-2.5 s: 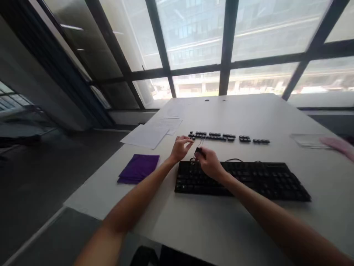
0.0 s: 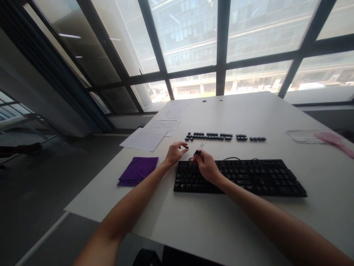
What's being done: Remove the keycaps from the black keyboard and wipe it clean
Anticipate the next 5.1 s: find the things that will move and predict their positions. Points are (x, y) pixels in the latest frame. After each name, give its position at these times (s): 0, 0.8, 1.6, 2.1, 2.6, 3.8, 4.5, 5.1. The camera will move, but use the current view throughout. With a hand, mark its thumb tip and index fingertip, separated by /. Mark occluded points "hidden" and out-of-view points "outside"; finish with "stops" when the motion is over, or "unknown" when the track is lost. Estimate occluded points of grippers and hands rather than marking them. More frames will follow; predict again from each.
wire keycap puller with black handle: (198, 153) (197, 154) (200, 152) (194, 158) (195, 161) (199, 153) stops
black keycap: (186, 147) (194, 138) stops
black keycap: hidden hidden hidden hidden hidden (191, 159) (184, 153) (196, 141)
left hand: (187, 149)/(188, 146) (194, 140)/(195, 139) (188, 138)/(188, 136) (190, 160)/(193, 160) (195, 175)/(194, 170) (194, 163)/(193, 157) (187, 152)/(186, 150) (197, 143)/(197, 143)
right hand: (195, 155)/(194, 160) (194, 156)/(193, 162) (196, 153)/(195, 158) (193, 163)/(192, 167) (196, 164)/(196, 169) (197, 155)/(197, 158) stops

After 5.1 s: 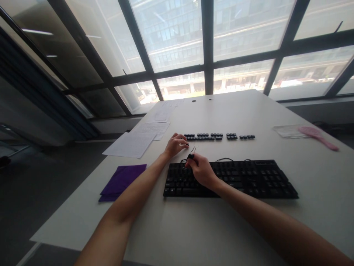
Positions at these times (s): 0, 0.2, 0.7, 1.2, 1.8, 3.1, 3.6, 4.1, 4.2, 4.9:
wire keycap puller with black handle: (191, 157) (191, 156) (191, 156) (195, 154) (193, 157) (195, 160) (198, 156) stops
black keycap: hidden hidden hidden hidden hidden hidden (191, 167) (180, 156) (178, 153) (190, 141)
left hand: (189, 146)/(188, 146) (189, 144)/(189, 142) (189, 143)/(188, 141) (185, 140)/(185, 138) (186, 163)/(190, 164) (193, 173)/(192, 172) (192, 170)/(194, 164) (183, 157)/(183, 153) (181, 153)/(180, 152) (191, 143)/(192, 143)
right hand: (189, 159)/(188, 165) (188, 160)/(187, 165) (188, 160)/(187, 165) (192, 156)/(191, 159) (191, 160)/(192, 164) (194, 165)/(193, 170) (195, 159)/(194, 162) stops

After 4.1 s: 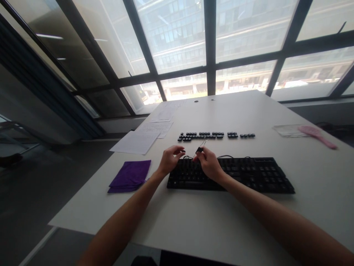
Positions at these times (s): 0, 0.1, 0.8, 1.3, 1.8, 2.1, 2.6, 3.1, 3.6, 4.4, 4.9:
wire keycap puller with black handle: (200, 150) (200, 150) (199, 150) (199, 150) (199, 150) (199, 151) (205, 148) (204, 149) (203, 148) (197, 158) (203, 151)
black keycap: (183, 151) (181, 149) (193, 139) stops
left hand: (186, 153)/(185, 150) (183, 150)/(183, 148) (193, 140)/(194, 140) (187, 136)/(187, 135) (183, 140)/(183, 139) (183, 140)/(183, 138) (179, 138)/(183, 135) (182, 142)/(185, 138) (183, 142)/(189, 139) (198, 174)/(200, 167) (200, 165)/(198, 156)
right hand: (197, 152)/(197, 155) (197, 152)/(197, 156) (196, 153)/(195, 156) (197, 153)/(196, 157) (196, 153)/(196, 157) (196, 153)/(196, 157) (202, 149)/(201, 153) (200, 150)/(200, 155) (200, 150)/(200, 155) (197, 163)/(198, 167) (201, 153)/(200, 156)

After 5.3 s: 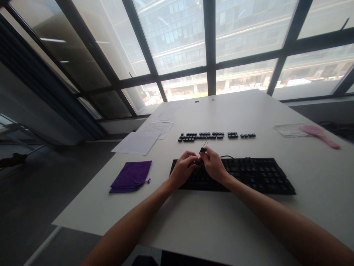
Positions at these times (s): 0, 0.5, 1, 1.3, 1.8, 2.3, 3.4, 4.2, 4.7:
black keycap: (197, 160) (196, 140) stops
black keycap: hidden hidden hidden hidden hidden hidden hidden (201, 161) (199, 147)
left hand: (198, 164)/(199, 161) (197, 142)/(198, 141) (197, 141)/(198, 140) (196, 140)/(197, 139) (194, 136)/(194, 134) (194, 156)/(198, 157) (203, 167)/(204, 163) (201, 164)/(202, 161) (201, 147)/(202, 146)

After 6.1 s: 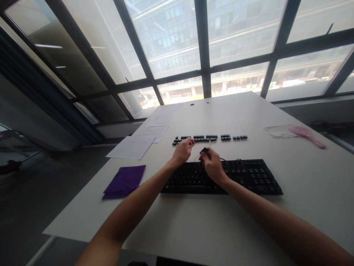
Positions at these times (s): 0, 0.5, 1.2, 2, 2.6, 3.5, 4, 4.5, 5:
wire keycap puller with black handle: (205, 151) (195, 161) (199, 160) (200, 157) (210, 150) (208, 150) (208, 150) (203, 152) (198, 163)
black keycap: hidden hidden hidden (196, 165) (192, 152) (195, 142) stops
left hand: (191, 146)/(194, 144) (191, 165)/(195, 170) (198, 174)/(199, 171) (197, 170)/(198, 167) (194, 153)/(194, 151) (196, 143)/(197, 142) (196, 143)/(196, 143) (195, 153)/(200, 153) (194, 165)/(198, 168)
right hand: (201, 153)/(200, 157) (195, 165)/(196, 169) (199, 163)/(199, 168) (199, 159)/(200, 163) (206, 150)/(205, 155) (205, 151)/(204, 156) (204, 151)/(204, 156) (202, 154)/(202, 159) (199, 168)/(200, 171)

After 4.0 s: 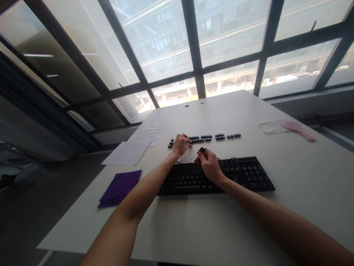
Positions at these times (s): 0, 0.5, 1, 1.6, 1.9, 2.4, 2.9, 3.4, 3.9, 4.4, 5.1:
wire keycap puller with black handle: (202, 151) (197, 153) (193, 164) (200, 159) (202, 155) (202, 154) (202, 154) (204, 153) (202, 158) (202, 163) (204, 157)
black keycap: hidden hidden hidden hidden (195, 165) (194, 163) (194, 145) stops
left hand: (191, 144)/(192, 144) (190, 155)/(195, 154) (190, 167)/(193, 170) (197, 172)/(199, 166) (193, 169)/(194, 159) (193, 165)/(194, 162) (195, 146)/(197, 145) (193, 143)/(194, 141) (196, 166)/(201, 167) (201, 176)/(202, 173) (200, 171)/(202, 166)
right hand: (198, 152)/(198, 157) (196, 155)/(197, 160) (194, 169)/(195, 172) (199, 161)/(199, 165) (198, 158)/(197, 160) (199, 156)/(200, 160) (200, 156)/(199, 160) (200, 155)/(200, 160) (202, 162)/(203, 166) (201, 167)/(203, 172) (202, 160)/(203, 162)

